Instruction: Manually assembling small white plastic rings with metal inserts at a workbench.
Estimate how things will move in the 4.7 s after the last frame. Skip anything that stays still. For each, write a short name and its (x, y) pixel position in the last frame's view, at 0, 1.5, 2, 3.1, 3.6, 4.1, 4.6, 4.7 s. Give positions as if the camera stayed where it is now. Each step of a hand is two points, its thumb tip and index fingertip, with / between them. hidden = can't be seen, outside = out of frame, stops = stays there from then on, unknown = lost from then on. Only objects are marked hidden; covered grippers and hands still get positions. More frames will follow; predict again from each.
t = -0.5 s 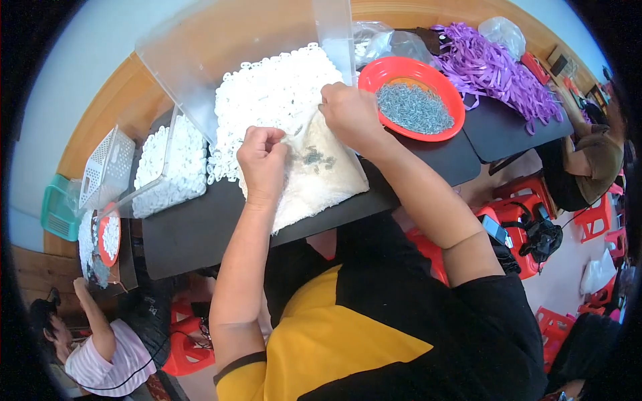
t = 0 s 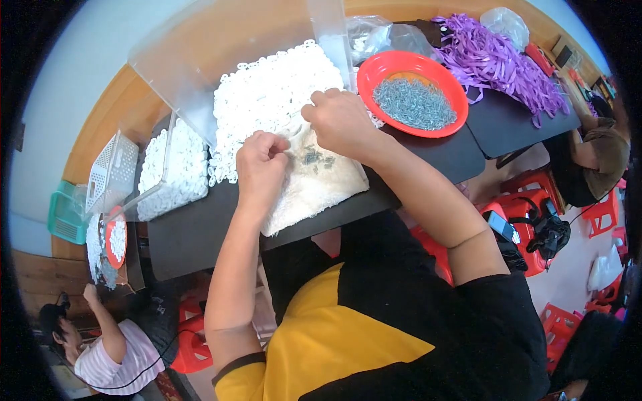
left hand: (279, 156)/(281, 147) (272, 176)/(271, 177) (270, 175)/(275, 177) (263, 132)/(263, 123) (270, 129)/(265, 122) (256, 162)/(255, 156) (260, 148)/(258, 146) (261, 147)/(260, 146)
right hand: (315, 124)/(315, 121) (285, 163)/(282, 159) (285, 171)/(283, 165) (284, 112)/(285, 111) (283, 118)/(284, 117) (279, 119)/(280, 117) (274, 135)/(275, 133) (275, 135)/(277, 134)

